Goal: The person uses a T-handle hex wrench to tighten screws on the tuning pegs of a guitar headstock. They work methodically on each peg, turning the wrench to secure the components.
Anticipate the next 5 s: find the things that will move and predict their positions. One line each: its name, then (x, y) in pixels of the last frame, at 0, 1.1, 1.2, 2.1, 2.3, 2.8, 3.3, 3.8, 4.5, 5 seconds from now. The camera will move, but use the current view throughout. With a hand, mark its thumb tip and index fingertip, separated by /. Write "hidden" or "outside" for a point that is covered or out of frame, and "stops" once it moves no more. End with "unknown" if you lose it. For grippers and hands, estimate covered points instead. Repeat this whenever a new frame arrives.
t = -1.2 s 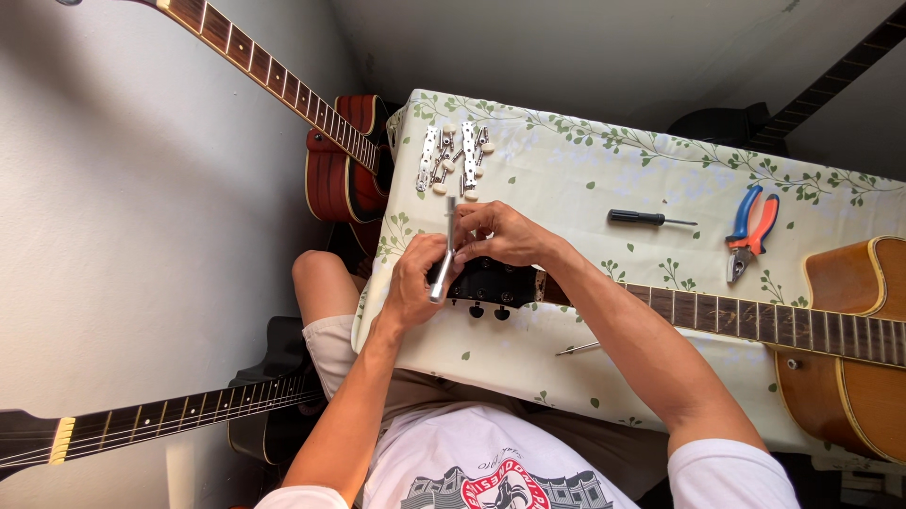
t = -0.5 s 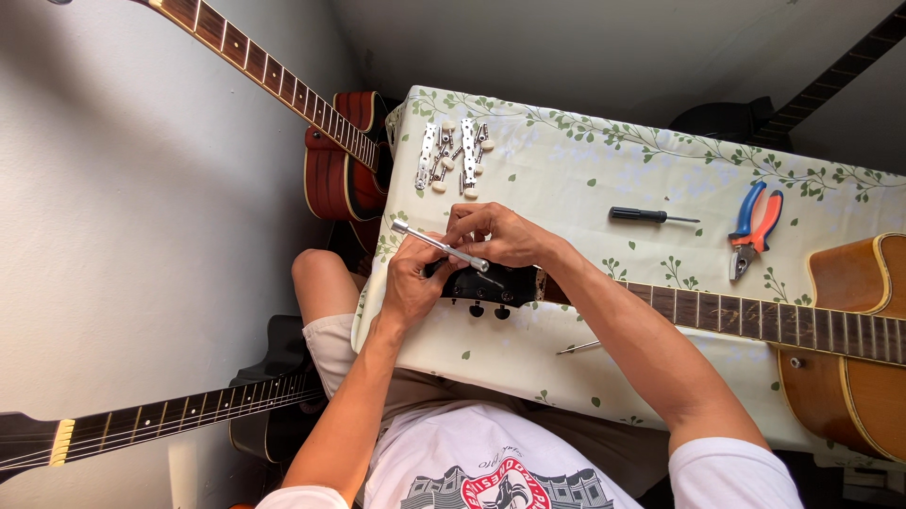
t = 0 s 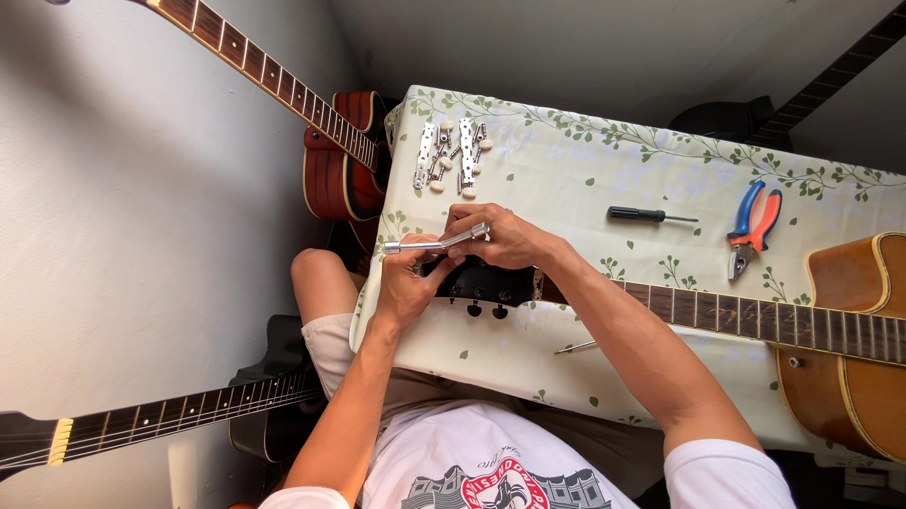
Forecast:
right hand: (448, 251)/(447, 257) (444, 236)/(450, 225) (439, 248)/(460, 239) (445, 261)/(452, 255) (445, 258)/(451, 256) (473, 244)/(442, 255) (473, 251)/(447, 263) (459, 248)/(445, 254) (459, 247)/(447, 251) (459, 249)/(432, 251)

